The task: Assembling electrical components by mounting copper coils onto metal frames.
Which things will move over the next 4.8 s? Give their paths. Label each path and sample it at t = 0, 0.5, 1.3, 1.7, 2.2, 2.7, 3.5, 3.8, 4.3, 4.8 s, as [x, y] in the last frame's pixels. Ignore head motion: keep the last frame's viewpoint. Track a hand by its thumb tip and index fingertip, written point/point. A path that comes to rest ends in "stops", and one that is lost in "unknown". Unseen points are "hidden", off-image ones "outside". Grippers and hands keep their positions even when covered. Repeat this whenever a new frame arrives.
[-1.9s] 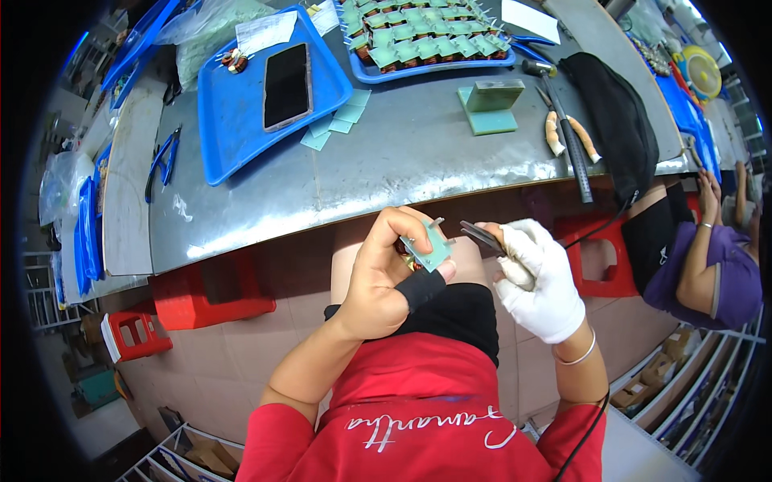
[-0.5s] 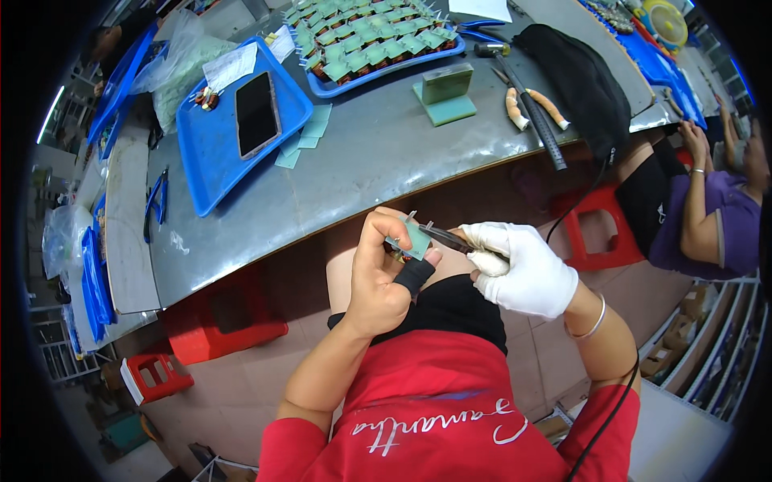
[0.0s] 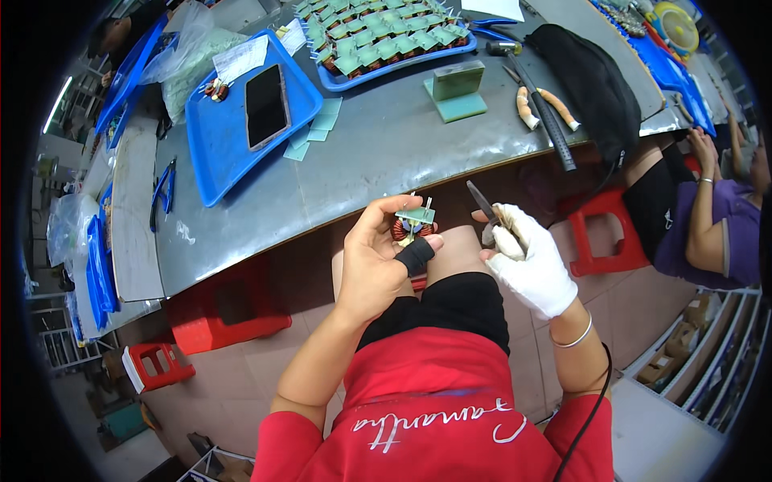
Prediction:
copper coil with green base plate: [414, 225] [417, 223] [396, 196] [395, 196] [388, 201] [429, 215] [418, 235] [420, 234] [422, 221] [429, 227]
flat-nose pliers with pale handles: [493, 219] [482, 230] [445, 217] [440, 223] [438, 226] [488, 227] [483, 231] [483, 233] [499, 220] [493, 231]
left hand: [433, 240]/[419, 199] [424, 227]/[423, 199] [413, 213]/[401, 192] [411, 214]/[400, 197] [402, 217]/[394, 198] [436, 239]/[425, 187] [437, 243]/[436, 213] [443, 244]/[429, 207] [435, 250]/[408, 191] [430, 245]/[410, 194]
right hand: [485, 255]/[482, 213] [472, 260]/[472, 214] [445, 251]/[454, 198] [445, 253]/[449, 204] [454, 248]/[449, 205] [488, 251]/[478, 207] [497, 246]/[471, 217] [494, 245]/[469, 215] [476, 251]/[484, 211] [469, 260]/[475, 218]

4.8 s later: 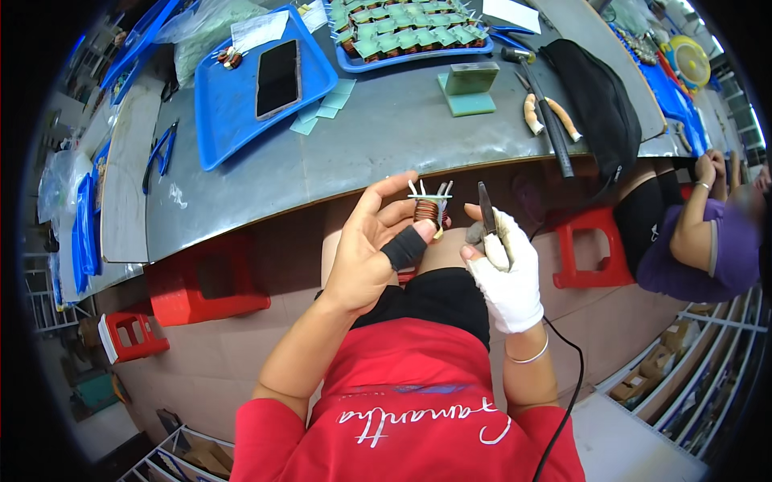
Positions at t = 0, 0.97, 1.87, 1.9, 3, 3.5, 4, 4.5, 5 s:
copper coil with green base plate: [429, 211] [437, 221] [433, 218] [432, 218] [393, 149] [406, 149] [409, 147] [403, 149] [401, 147]
flat-nose pliers with pale handles: [490, 224] [483, 217] [476, 211] [475, 211] [568, 118] [520, 202] [536, 211] [501, 202] [533, 203]
mallet with yellow tip and black grip: [544, 107] [544, 107] [544, 107] [544, 107] [541, 96] [462, 167] [480, 160] [450, 172] [487, 161]
left hand: [430, 228]/[413, 178] [427, 232]/[427, 191] [403, 209]/[426, 198] [403, 210]/[424, 200] [409, 162]/[380, 128] [417, 158]/[392, 141] [413, 158]/[392, 142] [408, 164]/[390, 146] [414, 158]/[386, 134]
right hand: [463, 250]/[473, 209] [438, 251]/[460, 208] [433, 242]/[450, 207] [433, 242]/[449, 207] [554, 135]/[563, 123] [530, 224]/[525, 204] [517, 222]/[518, 205] [514, 224]/[514, 211] [526, 229]/[526, 210]

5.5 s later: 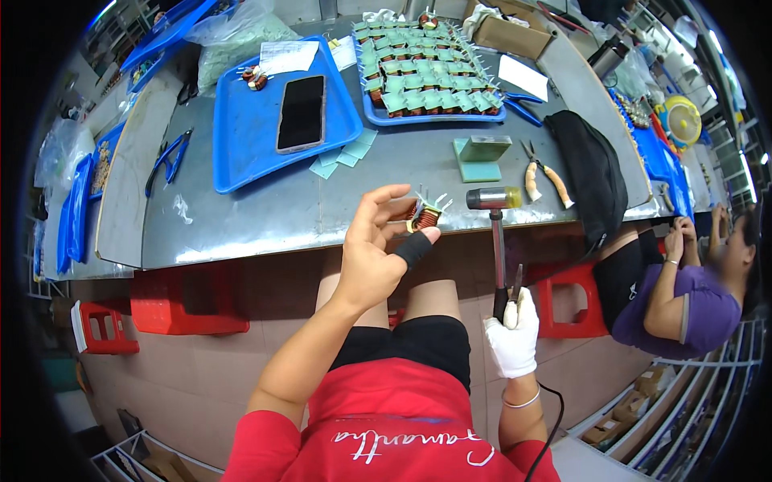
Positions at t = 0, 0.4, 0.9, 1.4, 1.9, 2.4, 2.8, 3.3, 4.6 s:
copper coil with green base plate: [425, 216] [402, 229] [402, 243] [396, 248] [370, 231] [372, 230] [386, 236] [405, 252] [428, 258]
flat-nose pliers with pale handles: [515, 293] [508, 303] [477, 322] [511, 313] [551, 247] [569, 206] [484, 263] [465, 271] [482, 276]
mallet with yellow tip and black grip: [499, 253] [493, 257] [459, 275] [497, 260] [544, 203] [542, 173] stops
left hand: [429, 233]/[405, 188] [388, 224]/[388, 194] [391, 230]/[390, 217] [389, 236]/[386, 223] [387, 241]/[373, 211] [391, 257]/[373, 208] [397, 263]/[382, 211] [388, 259]/[392, 220] [431, 282]/[417, 232]
right hand: [490, 319]/[503, 295] [469, 323]/[489, 304] [461, 340]/[474, 323] [477, 332]/[494, 312] [533, 266]/[545, 249] [543, 226]/[559, 206] [464, 287]/[471, 256] [425, 302]/[442, 255] [437, 303]/[459, 255]

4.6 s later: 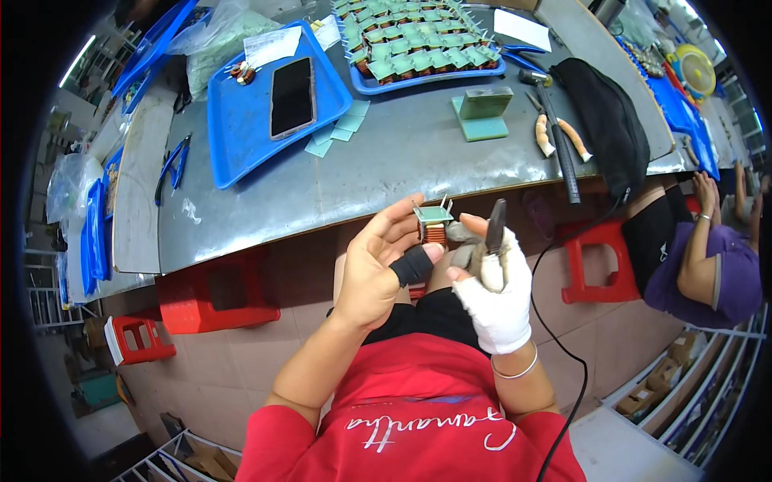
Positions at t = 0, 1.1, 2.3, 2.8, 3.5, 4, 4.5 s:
copper coil with green base plate: [433, 225] [420, 199] [428, 243] [425, 256] stops
flat-nose pliers with pale handles: [493, 241] [532, 208] [482, 243] [477, 258] [472, 271] [469, 271] [472, 266]
left hand: [437, 251]/[421, 199] [420, 222]/[401, 172] [431, 262]/[433, 219] [428, 267]/[430, 232] [425, 277]/[429, 244] [425, 276]/[427, 245] [425, 271]/[428, 237]
right hand: [446, 273]/[466, 219] [494, 232]/[508, 199] [475, 267]/[473, 240] [484, 280]/[481, 270] [482, 289]/[482, 275] [474, 292]/[473, 276] [475, 288]/[473, 269]

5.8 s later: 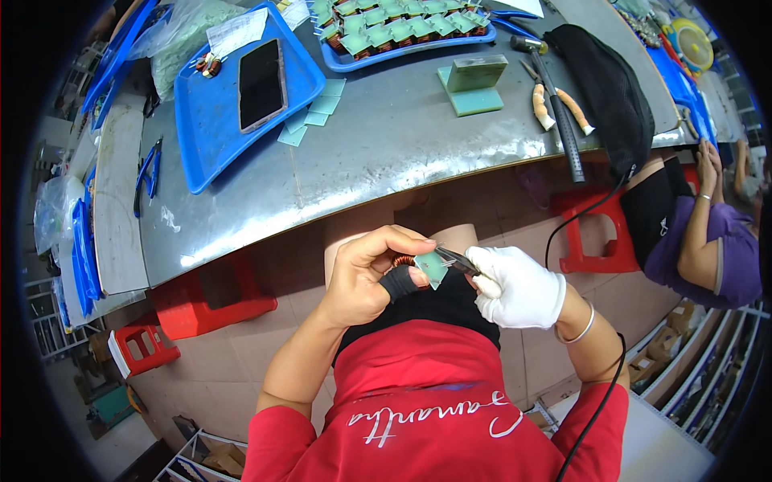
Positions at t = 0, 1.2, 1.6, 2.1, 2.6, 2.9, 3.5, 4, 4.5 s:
copper coil with green base plate: [421, 266] [420, 246] [422, 232] [436, 210] [438, 207] [439, 211] [436, 217] [439, 212] [427, 188]
flat-nose pliers with pale handles: [469, 268] [476, 248] [475, 238] [491, 218] [493, 215] [491, 212] [484, 215] [494, 214] [508, 215]
left hand: [423, 277]/[428, 247] [419, 261]/[414, 212] [434, 269]/[429, 204] [445, 237]/[433, 189] [446, 228]/[428, 183] [438, 224]/[421, 173] [436, 239]/[425, 188] [432, 227]/[421, 175] [441, 222]/[409, 148]
right hand: [481, 290]/[481, 280] [484, 274]/[477, 255] [474, 269]/[471, 248] [471, 254]/[474, 233] [468, 252]/[471, 227] [450, 246]/[461, 193] [438, 248]/[457, 198] [439, 244]/[463, 193] [455, 243]/[474, 189]

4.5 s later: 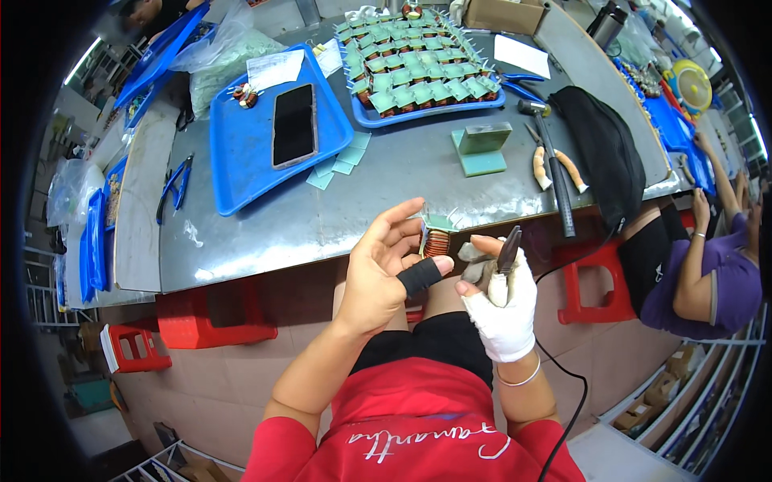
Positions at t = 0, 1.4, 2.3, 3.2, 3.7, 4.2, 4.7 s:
copper coil with green base plate: [435, 237] [449, 241] [439, 217] [428, 194] [413, 181] [415, 180] [419, 188]
flat-nose pliers with pale handles: [503, 264] [502, 255] [504, 254] [498, 276] [493, 280] [487, 279] [488, 277]
left hand: [445, 267]/[423, 202] [425, 237]/[435, 213] [445, 248]/[414, 182] [427, 214]/[407, 168] [383, 182]/[397, 159] [393, 185]/[397, 158] [403, 196]/[400, 166]
right hand: [456, 286]/[475, 240] [465, 276]/[475, 240] [460, 281]/[470, 239] [472, 302]/[473, 270] [488, 292]/[478, 269] [481, 292]/[473, 270] [477, 297]/[471, 271]

